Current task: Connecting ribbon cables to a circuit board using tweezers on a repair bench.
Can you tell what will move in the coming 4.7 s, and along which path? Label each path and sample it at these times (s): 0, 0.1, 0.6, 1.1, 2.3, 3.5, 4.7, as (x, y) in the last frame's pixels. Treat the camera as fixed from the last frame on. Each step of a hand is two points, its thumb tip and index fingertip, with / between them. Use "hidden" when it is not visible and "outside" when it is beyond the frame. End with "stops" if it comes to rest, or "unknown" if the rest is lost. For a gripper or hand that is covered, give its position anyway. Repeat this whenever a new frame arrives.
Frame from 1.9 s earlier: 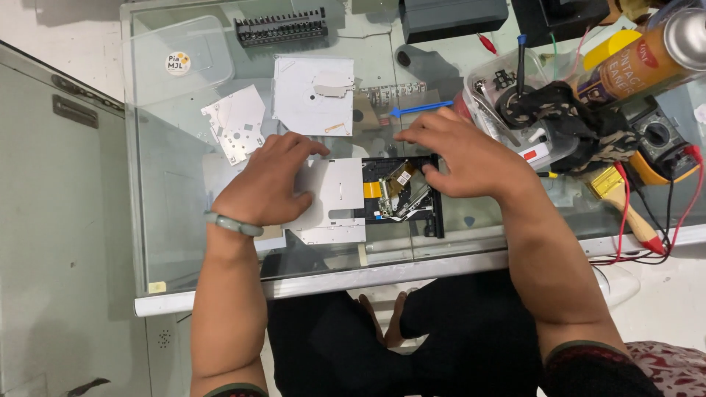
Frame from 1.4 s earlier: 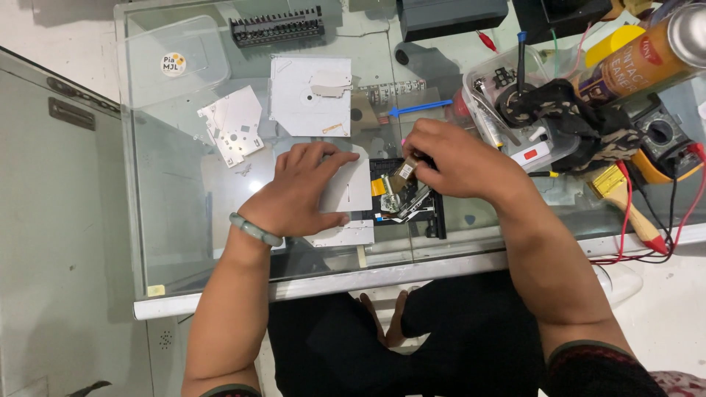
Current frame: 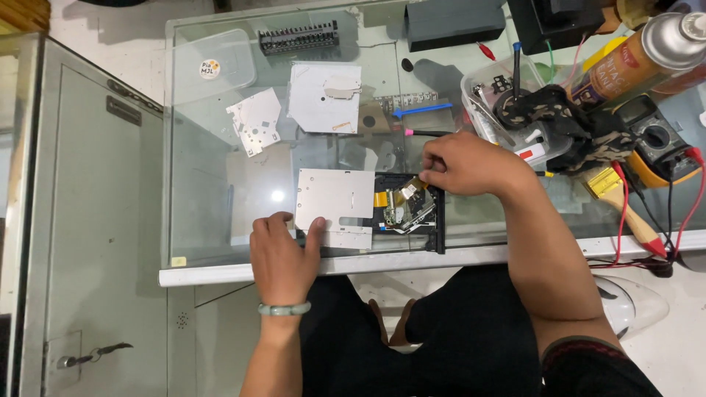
open optical drive with silver casing and black tray: (370, 210) (372, 210) (358, 209) (357, 210) (371, 115) (375, 92) (376, 89)
left hand: (321, 220)/(287, 217) (323, 215)/(294, 217) (288, 212)/(274, 208) (356, 241)/(332, 224) (345, 125)/(364, 152) (344, 97)/(368, 143) (363, 111)/(372, 119)
right hand: (426, 176)/(431, 172) (429, 182)/(434, 175) (443, 194)/(438, 179) (385, 182)/(381, 170) (415, 127)/(407, 105) (398, 129)/(399, 113) (377, 153)/(373, 147)

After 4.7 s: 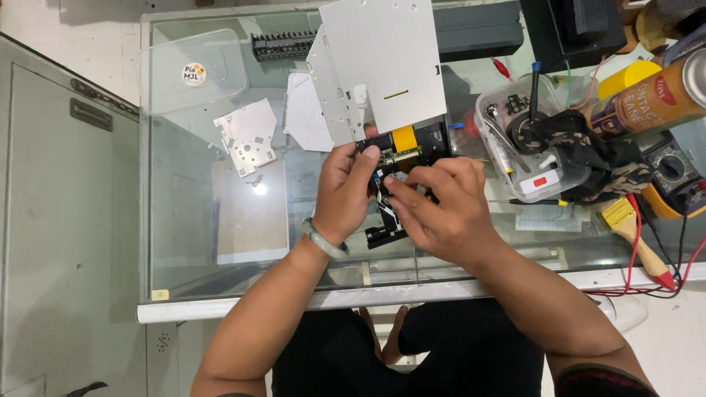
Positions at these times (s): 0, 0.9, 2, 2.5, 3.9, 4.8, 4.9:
left hand: (376, 141)/(383, 149) (373, 147)/(385, 158) (373, 162)/(391, 169) (370, 156)/(388, 135) (366, 138)/(380, 133) (377, 162)/(384, 137) (378, 166)/(388, 144)
right hand: (393, 194)/(388, 186) (392, 189)/(390, 183) (397, 185)/(391, 169) (391, 186)/(398, 170) (400, 190)/(408, 194) stops

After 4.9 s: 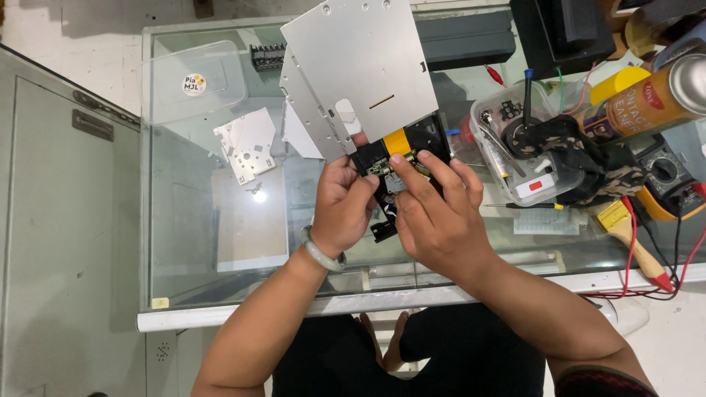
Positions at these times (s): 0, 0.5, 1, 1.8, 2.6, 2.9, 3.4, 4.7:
right hand: (401, 193)/(403, 199) (396, 203)/(396, 208) (395, 200)/(395, 209) (398, 203)/(396, 209) (399, 203)/(397, 210) (400, 203)/(400, 209) (397, 203)/(396, 207) (394, 208)/(397, 210)

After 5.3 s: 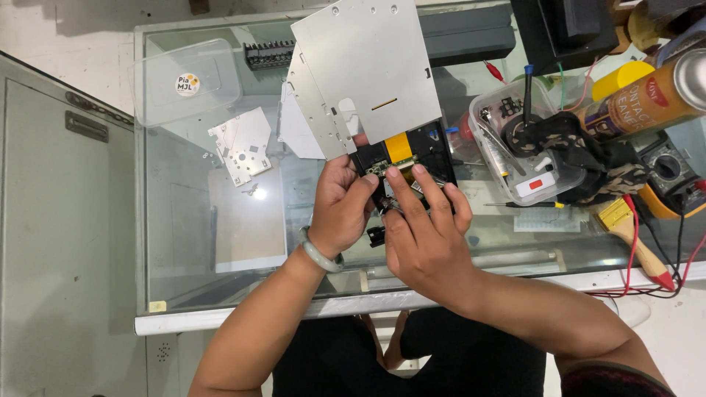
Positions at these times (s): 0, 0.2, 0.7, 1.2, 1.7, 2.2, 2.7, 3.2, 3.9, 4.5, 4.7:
open optical drive with silver casing and black tray: (385, 126) (383, 126) (388, 128) (386, 128) (389, 129) (382, 128) (384, 130) (383, 128) (398, 133) (408, 138) (409, 137)
left hand: (377, 170)/(388, 149) (377, 170)/(388, 148) (378, 168)/(389, 150) (375, 167)/(387, 153) (372, 183)/(381, 149) (367, 174)/(375, 143) (373, 175)/(377, 152) (367, 179)/(374, 144) (376, 195)/(380, 150) (378, 195)/(390, 163) (381, 191)/(394, 157)
right hand: (388, 212)/(390, 216) (387, 213)/(389, 217) (388, 210)/(390, 212) (386, 213)/(387, 215) (392, 210)/(395, 214) (391, 209)/(389, 215) (393, 211)/(396, 215) (392, 211)/(397, 215) (426, 170)/(437, 154) (436, 170)/(435, 167) (439, 167)/(435, 167)

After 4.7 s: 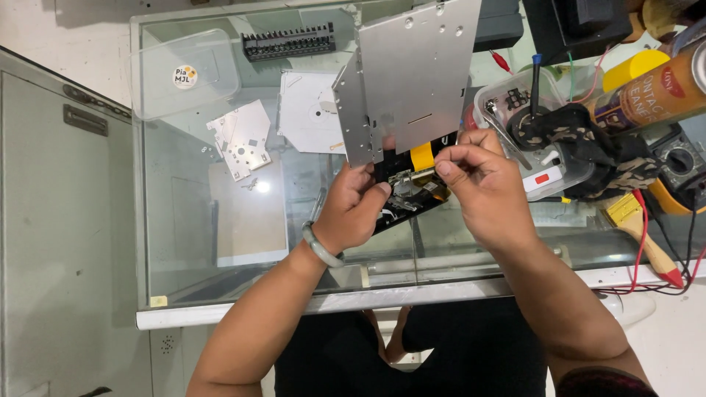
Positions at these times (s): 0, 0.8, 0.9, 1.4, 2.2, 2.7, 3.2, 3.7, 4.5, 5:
open optical drive with silver casing and black tray: (409, 130) (390, 125) (387, 123) (389, 124) (388, 127) (387, 128) stops
left hand: (381, 186)/(394, 151) (375, 183)/(381, 149) (375, 179)/(378, 140) (365, 170)/(365, 129) (374, 177)/(374, 136) (367, 168)/(371, 140) (367, 174)/(366, 145) (370, 181)/(371, 159) (377, 174)/(378, 156) (369, 186)/(362, 145)
right hand: (440, 161)/(436, 161) (403, 176)/(415, 163) (396, 182)/(411, 160) (391, 191)/(412, 158) (380, 203)/(402, 160) (376, 205)/(404, 158) (368, 213)/(394, 165) (368, 220)/(384, 174) (368, 220)/(389, 174) (362, 230)/(390, 168)

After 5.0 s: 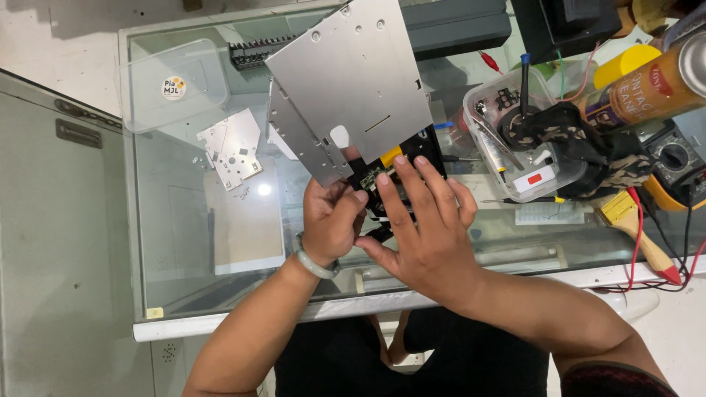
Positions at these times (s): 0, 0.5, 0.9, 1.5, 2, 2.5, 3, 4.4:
left hand: (361, 193)/(353, 151) (365, 193)/(356, 157) (363, 188)/(357, 157) (363, 186)/(355, 150) (361, 176)/(351, 140) (363, 177)/(355, 142) (365, 181)/(355, 149) (375, 190)/(373, 159)
right hand: (354, 239)/(380, 176) (358, 233)/(385, 179) (357, 233)/(382, 179) (362, 223)/(377, 180) (372, 215)/(386, 178) (391, 202)/(377, 189) (387, 200)/(379, 192) (392, 191)/(392, 191)

